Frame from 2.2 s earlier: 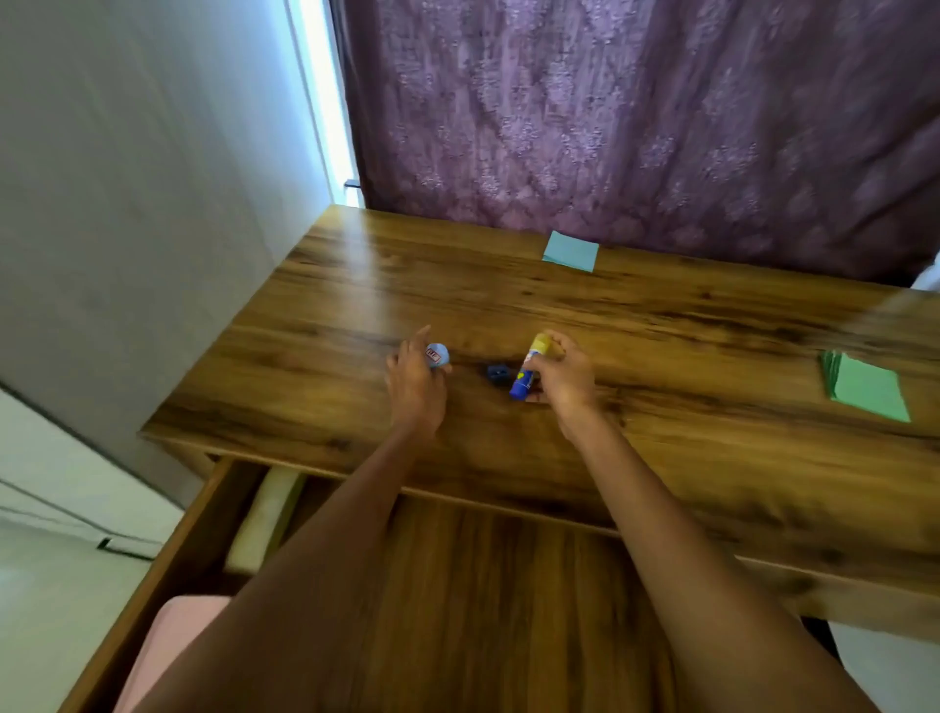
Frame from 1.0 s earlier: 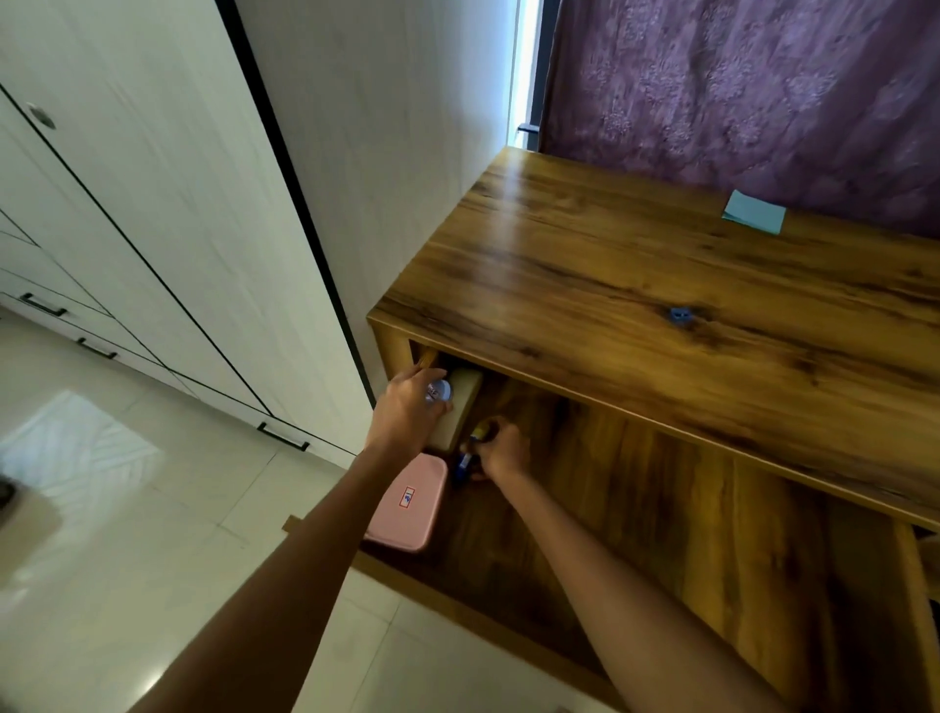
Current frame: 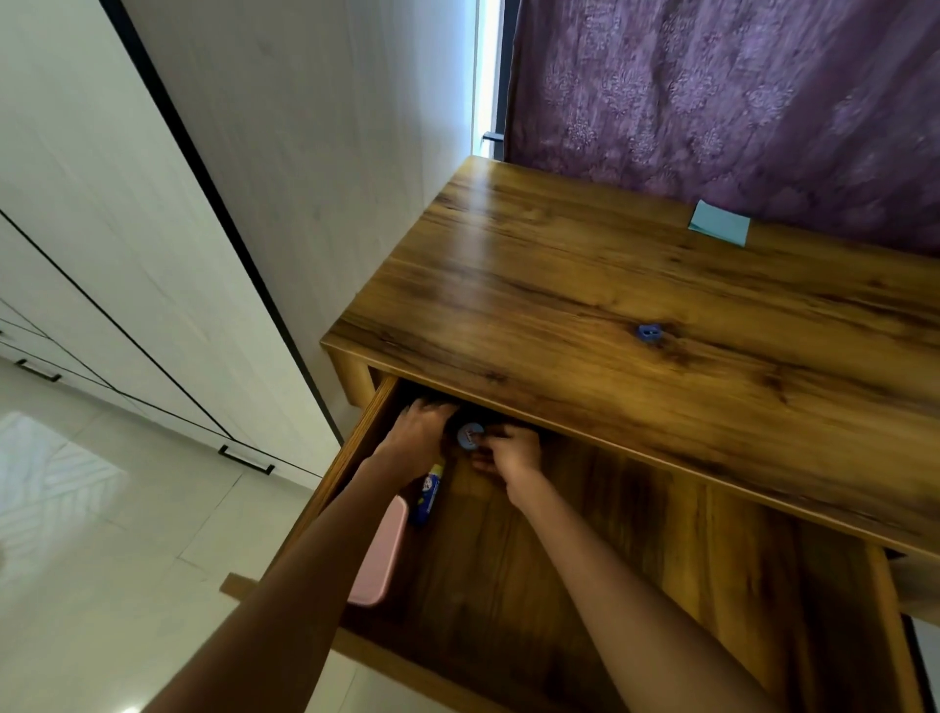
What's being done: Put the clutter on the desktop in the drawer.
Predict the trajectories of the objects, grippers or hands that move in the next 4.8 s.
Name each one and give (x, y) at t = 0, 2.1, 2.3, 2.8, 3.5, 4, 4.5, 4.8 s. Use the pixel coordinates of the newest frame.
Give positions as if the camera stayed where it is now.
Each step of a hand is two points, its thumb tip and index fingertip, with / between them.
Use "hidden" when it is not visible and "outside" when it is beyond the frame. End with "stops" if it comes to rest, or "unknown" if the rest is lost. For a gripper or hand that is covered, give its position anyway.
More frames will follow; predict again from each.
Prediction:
small round tape roll: (470, 435) (446, 433) stops
small blue sharpener: (649, 334) (649, 334) (649, 334) (649, 334) (549, 401) (463, 458) (459, 432) (451, 428)
left hand: (442, 442)/(463, 403) (422, 433)/(432, 406) (424, 430)/(434, 403) (497, 366)/(501, 356) (565, 347)/(570, 322) (451, 383)/(456, 395) (417, 422)/(428, 409) (424, 429)/(436, 402)
right hand: (479, 438)/(482, 430) (435, 461)/(434, 459) (459, 459)/(445, 461) (526, 364)/(523, 374) (639, 343)/(628, 327) (459, 465)/(456, 435) (467, 438)/(462, 408) (459, 429)/(456, 403)

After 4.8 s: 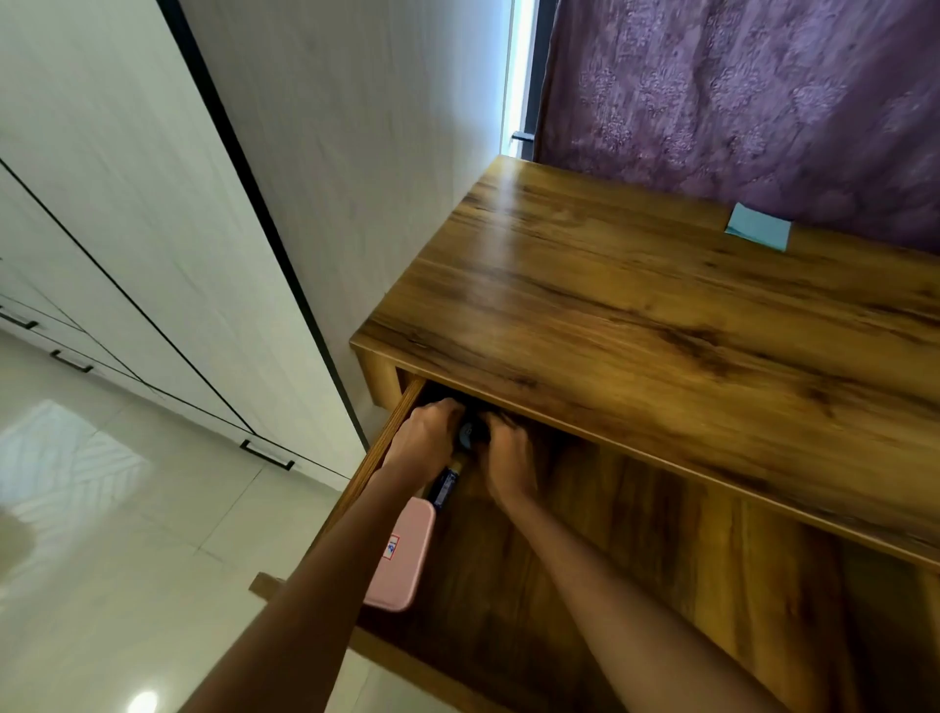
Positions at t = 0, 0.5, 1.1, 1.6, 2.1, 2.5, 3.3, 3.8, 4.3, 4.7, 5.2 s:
green sticky note pad: outside outside outside outside outside outside outside outside (787, 306) (728, 278) (718, 272)
left hand: (452, 433)/(464, 406) (447, 435)/(459, 402) (536, 397)/(548, 362) (874, 411)/(862, 345) outside outside outside outside (787, 289)/(765, 296) (715, 261)/(703, 268) (703, 260)/(688, 264)
right hand: (487, 434)/(483, 406) (486, 442)/(487, 407) (589, 414)/(588, 414) outside outside outside outside outside (872, 274)/(859, 288) (781, 220)/(806, 241) (767, 233)/(779, 241)

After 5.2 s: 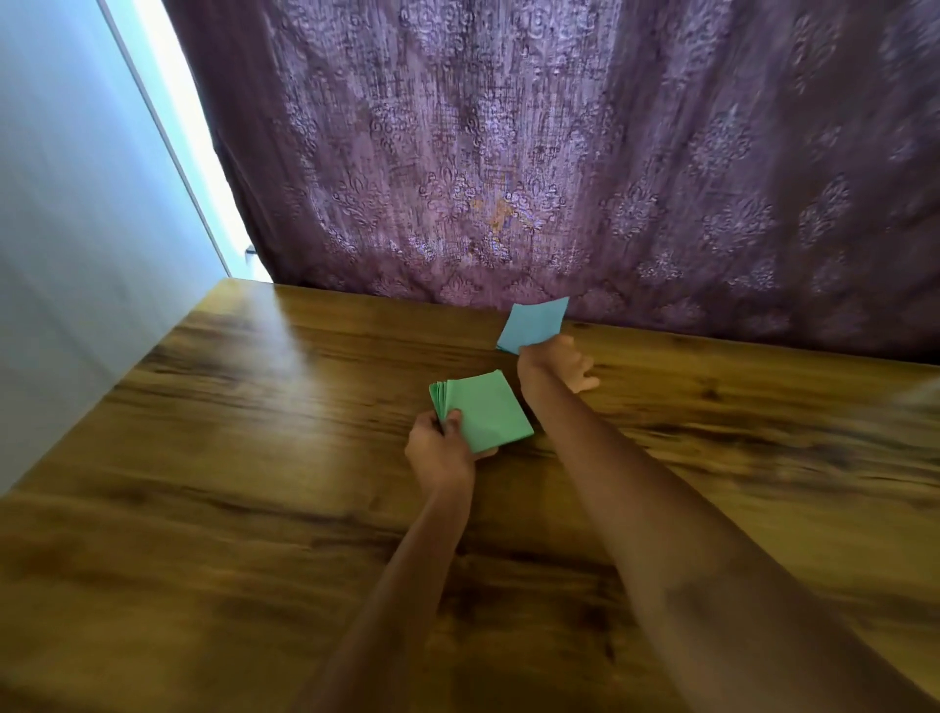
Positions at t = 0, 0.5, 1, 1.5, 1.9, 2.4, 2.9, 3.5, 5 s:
green sticky note pad: (483, 412) (488, 419) (490, 523) (486, 551) (480, 581) (446, 649) outside hidden hidden
light blue sticky note pad: (533, 325) (562, 352) (519, 475) (507, 497) (484, 519) (448, 576) outside outside outside
left hand: (449, 411)/(442, 411) (447, 418)/(449, 418) (464, 490)/(461, 481) (436, 521)/(439, 508) (443, 521)/(439, 517) (407, 597)/(400, 568) outside outside outside
right hand: (538, 346)/(555, 350) (560, 380)/(569, 373) (561, 492)/(558, 485) (555, 527)/(553, 492) (525, 543)/(534, 516) (492, 579)/(500, 586) outside outside outside

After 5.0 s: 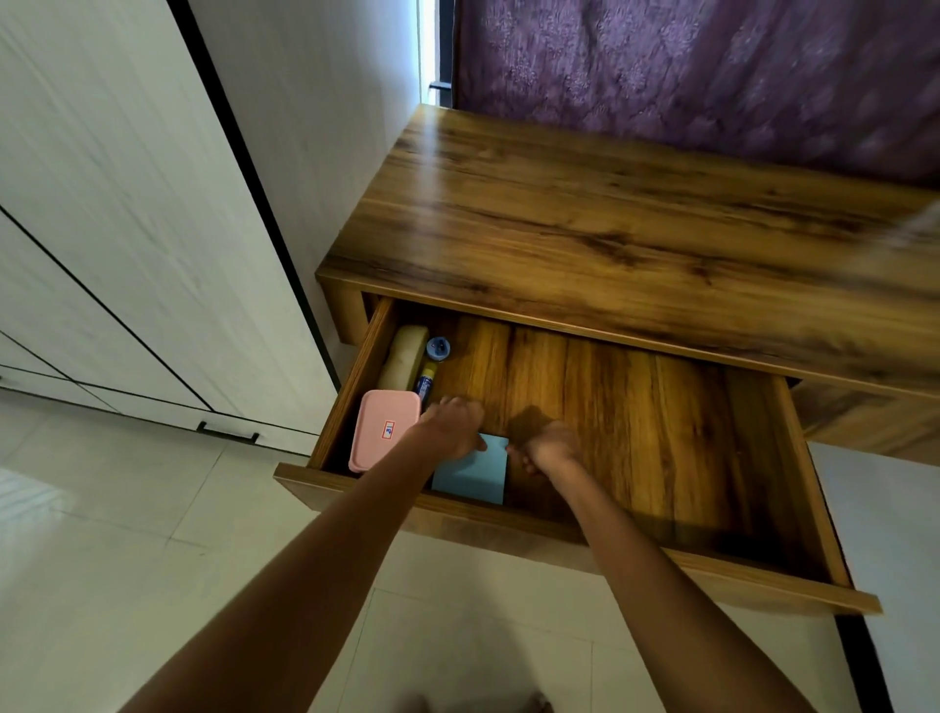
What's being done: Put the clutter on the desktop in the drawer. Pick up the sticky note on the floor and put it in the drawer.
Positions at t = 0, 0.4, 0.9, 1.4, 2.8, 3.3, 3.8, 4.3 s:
wooden drawer: (580, 441) (570, 441) (566, 415) (556, 385) (542, 376) (559, 358) stops
left hand: (487, 442)/(475, 420) (515, 532)/(508, 508) (507, 487)/(532, 419) (518, 408)/(547, 301) (553, 335)/(559, 289) (719, 339)/(727, 282) outside outside
right hand: (508, 448)/(522, 449) (542, 534)/(528, 434) (547, 496)/(558, 376) (549, 411)/(595, 315) (588, 329)/(593, 293) (750, 364)/(808, 324) outside outside

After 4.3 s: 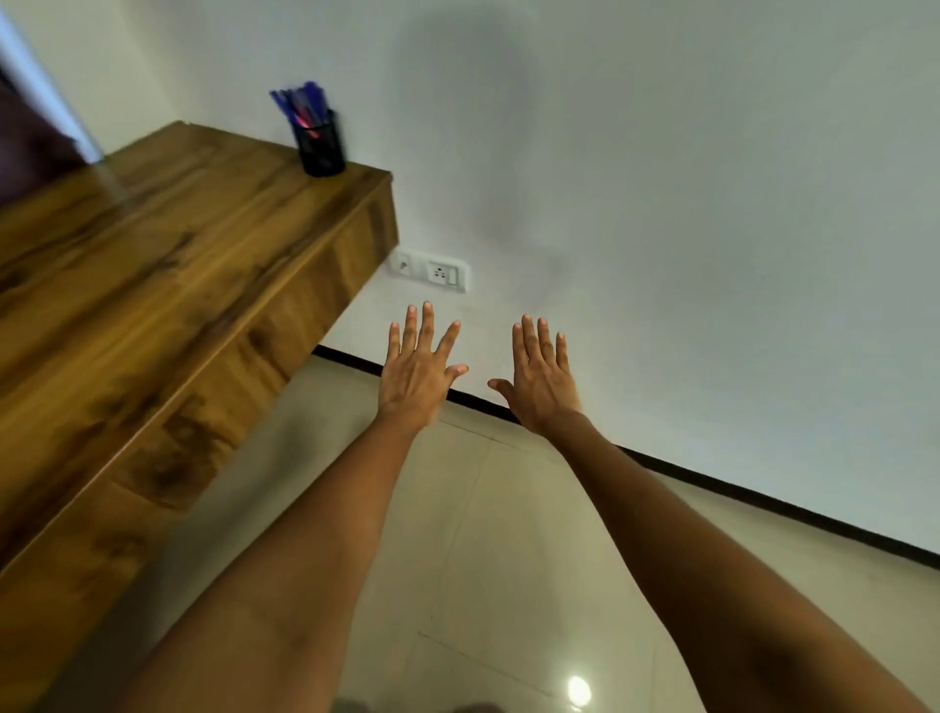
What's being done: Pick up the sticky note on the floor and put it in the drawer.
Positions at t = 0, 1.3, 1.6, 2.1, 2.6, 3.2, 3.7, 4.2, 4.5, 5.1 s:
thick blue sticky note pad: hidden (675, 508) (675, 508) (675, 508) (667, 512) (700, 511) (716, 530) (710, 586) (707, 594) (714, 615)
green sticky note pad: hidden (691, 617) (691, 617) (691, 617) (691, 617) (691, 617) (691, 617) (691, 617) (691, 617) (711, 654)
left hand: (465, 362)/(453, 312) (721, 446)/(735, 414) (688, 483)/(698, 464) (666, 519)/(680, 498) (671, 511)/(674, 502) (704, 498)/(704, 504) (720, 528)/(721, 531) (710, 586)/(715, 588) (706, 590)/(710, 592) (712, 605)/(717, 609)
right hand: (491, 376)/(520, 323) (739, 437)/(777, 442) (701, 486)/(726, 488) (672, 517)/(682, 520) (672, 522)/(685, 527) (713, 528)/(706, 524) (739, 548)/(729, 542) (719, 619)/(715, 632) (678, 623)/(707, 651) (711, 672)/(716, 672)

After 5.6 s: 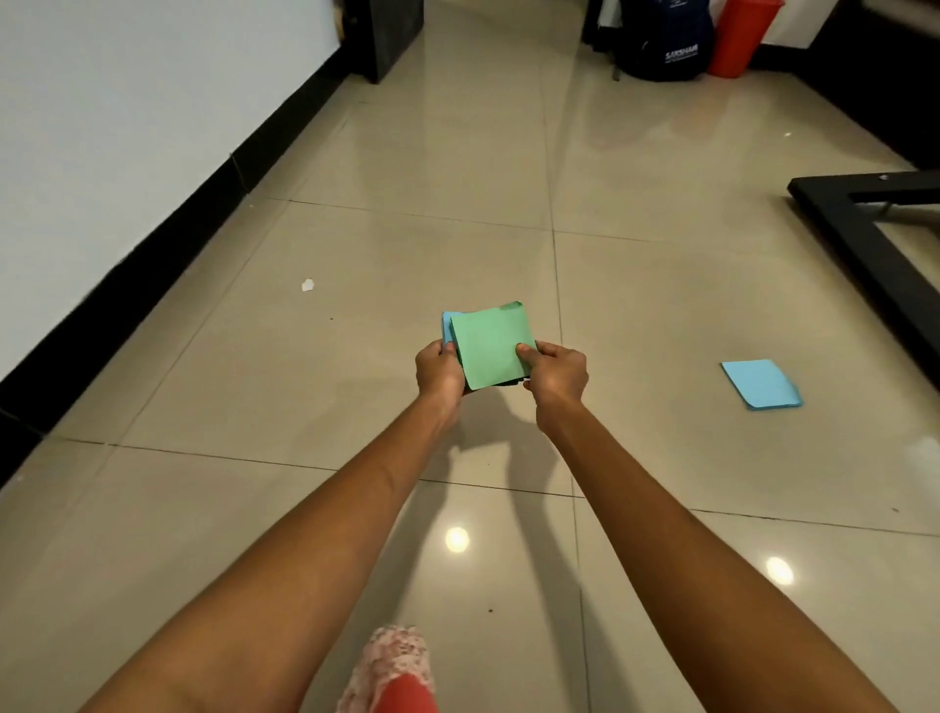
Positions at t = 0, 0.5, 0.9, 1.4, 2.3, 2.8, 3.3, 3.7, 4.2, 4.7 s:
thick blue sticky note pad: (449, 326) (583, 323) (643, 333) (666, 334) (672, 337) (688, 348) (748, 358) hidden hidden hidden
green sticky note pad: (493, 345) (612, 356) (672, 359) (695, 357) (699, 362) (693, 356) (748, 366) hidden hidden hidden
blue sticky note pad: (761, 384) (761, 384) (761, 384) (761, 384) (767, 389) (720, 381) (756, 410) (852, 458) outside hidden
left hand: (448, 347)/(470, 348) (575, 329)/(592, 342) (649, 355)/(651, 355) (667, 356)/(673, 356) (671, 358)/(673, 360) (684, 370)/(690, 371) (735, 378)/(748, 388) (866, 414)/(879, 417) unknown
right hand: (523, 349)/(526, 347) (631, 368)/(641, 369) (725, 357)/(709, 379) (744, 384)/(799, 379) (799, 384)/(816, 388) (736, 380)/(753, 386) (762, 409)/(785, 418) (911, 461)/outside unknown

